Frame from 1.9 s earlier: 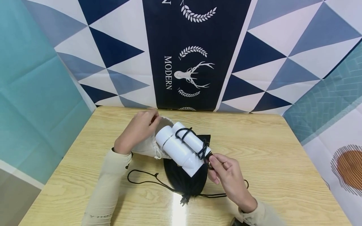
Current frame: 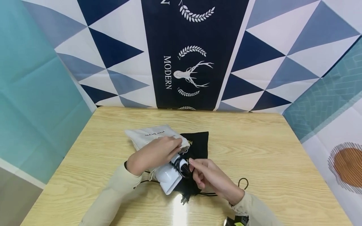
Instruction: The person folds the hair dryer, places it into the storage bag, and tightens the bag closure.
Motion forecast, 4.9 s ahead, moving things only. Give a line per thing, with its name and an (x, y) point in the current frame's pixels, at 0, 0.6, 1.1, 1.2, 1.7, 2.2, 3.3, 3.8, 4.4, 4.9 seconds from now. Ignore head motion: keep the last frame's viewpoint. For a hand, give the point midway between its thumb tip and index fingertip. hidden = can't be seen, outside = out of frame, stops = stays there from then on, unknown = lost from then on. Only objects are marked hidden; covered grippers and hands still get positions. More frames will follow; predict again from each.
white hair dryer with black cord: (171, 170) (164, 174) (163, 175) (162, 176) (160, 170) (158, 167) (159, 167) (160, 167) (161, 163) (161, 161)
light gray drawstring bag: (157, 143) (157, 144) (156, 145) (155, 145) (149, 147) (150, 147) (153, 152) (151, 151) (154, 154) (154, 155)
left hand: (186, 151) (183, 155) (177, 159) (175, 159) (166, 153) (166, 152) (168, 144) (168, 148) stops
right hand: (196, 167) (184, 193) (182, 186) (182, 185) (186, 179) (181, 172) (173, 169) (177, 163) (176, 158) (172, 160)

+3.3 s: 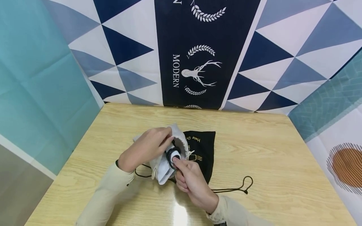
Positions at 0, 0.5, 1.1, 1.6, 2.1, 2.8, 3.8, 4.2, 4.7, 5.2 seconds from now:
white hair dryer with black cord: (169, 163) (169, 162) (170, 158) (170, 157) (171, 154) hidden hidden hidden hidden hidden
light gray drawstring bag: (162, 148) (161, 147) (163, 150) (164, 151) (167, 147) (171, 146) (176, 149) (173, 151) stops
left hand: (177, 141) (177, 144) (179, 147) (178, 146) (183, 143) (184, 145) (196, 157) (192, 166) (180, 169) (164, 191)
right hand: (182, 165) (186, 159) (185, 154) (180, 156) (183, 148) (184, 147) (198, 166) (211, 157) (204, 162) (206, 161)

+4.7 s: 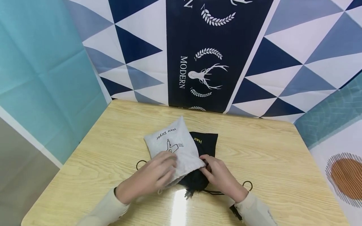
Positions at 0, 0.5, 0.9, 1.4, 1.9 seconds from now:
left hand: (180, 169) (164, 188) (161, 183) (153, 175) (155, 166)
right hand: (205, 164) (206, 163) (208, 164) (212, 164) (216, 158)

